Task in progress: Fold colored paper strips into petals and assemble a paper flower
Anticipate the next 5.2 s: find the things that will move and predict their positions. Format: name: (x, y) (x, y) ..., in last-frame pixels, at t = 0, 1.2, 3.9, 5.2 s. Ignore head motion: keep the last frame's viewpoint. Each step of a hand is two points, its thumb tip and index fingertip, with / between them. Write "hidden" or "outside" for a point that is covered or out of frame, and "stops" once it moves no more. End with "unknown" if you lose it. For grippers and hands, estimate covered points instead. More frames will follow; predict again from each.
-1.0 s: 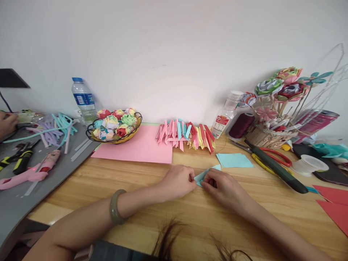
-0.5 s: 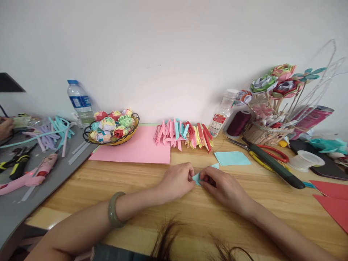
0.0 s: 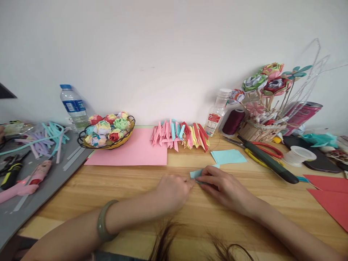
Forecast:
light blue paper folded into a petal: (198, 174) (208, 198) (203, 177) (200, 175)
left hand: (187, 188)/(192, 183) (192, 183)/(190, 183) (195, 188)/(194, 185) (192, 192)/(190, 193)
right hand: (203, 183)/(195, 183) (204, 177)/(203, 179) (210, 187)/(206, 192) (204, 181)/(207, 188)

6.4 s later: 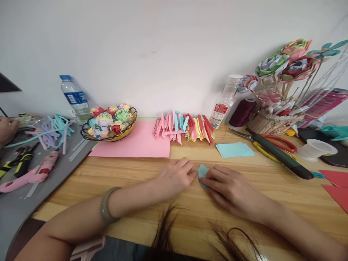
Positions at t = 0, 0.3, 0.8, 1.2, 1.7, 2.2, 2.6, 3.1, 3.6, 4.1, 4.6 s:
light blue paper folded into a petal: (203, 174) (213, 189) (209, 192) (211, 190) (211, 190) (211, 190) (212, 188) (204, 169) (204, 167) stops
left hand: (194, 178)/(194, 175) (197, 181)/(197, 179) (197, 182)/(202, 176) (195, 178)/(201, 177) (196, 179)/(202, 176) (197, 180)/(202, 176) (195, 179)/(199, 176) (197, 178)/(190, 176) (195, 171)/(191, 174) (195, 174)/(192, 173) (194, 169)/(192, 172)
right hand: (210, 186)/(200, 185) (210, 175)/(208, 179) (209, 172)/(208, 171) (209, 173)/(205, 174) (208, 176)/(202, 175) (208, 177)/(203, 176) (221, 175)/(213, 179) (221, 175)/(217, 174) (217, 176)/(214, 173) (214, 170)/(215, 175) (212, 168)/(214, 172)

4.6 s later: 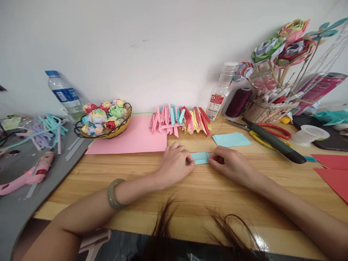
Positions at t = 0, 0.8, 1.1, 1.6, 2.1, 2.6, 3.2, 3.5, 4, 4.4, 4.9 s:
light blue paper folded into a petal: (200, 157) (199, 157) (200, 156) (200, 157) (201, 159) (203, 171) (205, 163) (203, 164) (200, 159) stops
left hand: (192, 161)/(190, 163) (190, 160)/(187, 162) (194, 162)/(196, 162) (191, 166)/(190, 166) (186, 162)/(185, 164) (195, 170)/(195, 160) (202, 179)/(197, 175) (196, 171)/(192, 168) (190, 161)/(187, 162) (191, 160)/(191, 161) (190, 158)/(189, 160)
right hand: (210, 158)/(212, 162) (212, 158)/(213, 161) (210, 165)/(202, 163) (219, 165)/(213, 169) (224, 169)/(220, 178) (213, 173)/(195, 174) (211, 164)/(209, 168) (214, 171)/(202, 161) (213, 164)/(206, 162) (211, 158)/(209, 163) (208, 156)/(208, 160)

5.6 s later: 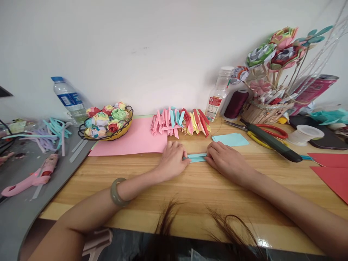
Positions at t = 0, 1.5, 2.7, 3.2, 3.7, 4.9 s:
left hand: (189, 159)/(186, 158) (189, 180)/(194, 168) (191, 165)/(188, 168) (189, 157)/(188, 160) (188, 159)/(187, 159) (195, 160)/(194, 160)
right hand: (206, 156)/(209, 156) (208, 192)/(195, 159) (208, 164)/(205, 164) (204, 157)/(206, 158) (208, 156)/(210, 158) (205, 161)/(200, 163)

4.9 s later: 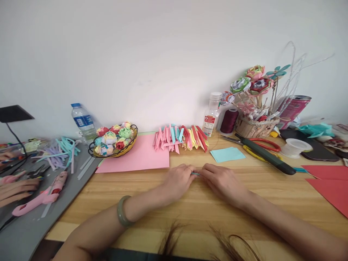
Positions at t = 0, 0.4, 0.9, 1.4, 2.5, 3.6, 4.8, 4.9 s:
light blue paper folded into a petal: (196, 174) (198, 175) (199, 175) (200, 174) (197, 163) hidden (170, 134) (170, 134)
left hand: (195, 175)/(194, 174) (194, 178)/(196, 179) (195, 180)/(192, 183) (194, 175)/(191, 176) (191, 167)/(191, 160) (169, 146)/(170, 146) (167, 128)/(169, 128) (181, 144)/(183, 145)
right hand: (205, 176)/(200, 177) (205, 176)/(202, 179) (203, 179)/(205, 185) (208, 174)/(213, 179) (211, 166)/(208, 171) (218, 161)/(220, 160) (217, 162)/(219, 164) (212, 167)/(215, 170)

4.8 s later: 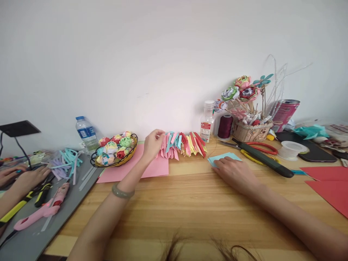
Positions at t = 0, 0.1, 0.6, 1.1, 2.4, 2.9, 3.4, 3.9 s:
light blue paper sheet: (224, 158) (220, 161) (200, 180) (197, 173) (197, 180) (198, 183) (198, 184) (199, 175)
stack of light blue paper sheets: (224, 158) (220, 161) (199, 180) (197, 174) (228, 152) stops
left hand: (165, 136)/(167, 136) (179, 151)/(181, 152) (196, 186)/(193, 182) (190, 183)/(187, 183) (192, 183)/(192, 184) (191, 183)/(191, 181) (190, 184)/(189, 184) (192, 180)/(190, 175)
right hand: (216, 168)/(218, 170) (211, 172)/(214, 176) (202, 190)/(198, 180) (207, 178)/(205, 180) (207, 183)/(206, 185) (207, 179)/(209, 181) (208, 180)/(210, 180) (206, 173)/(210, 178)

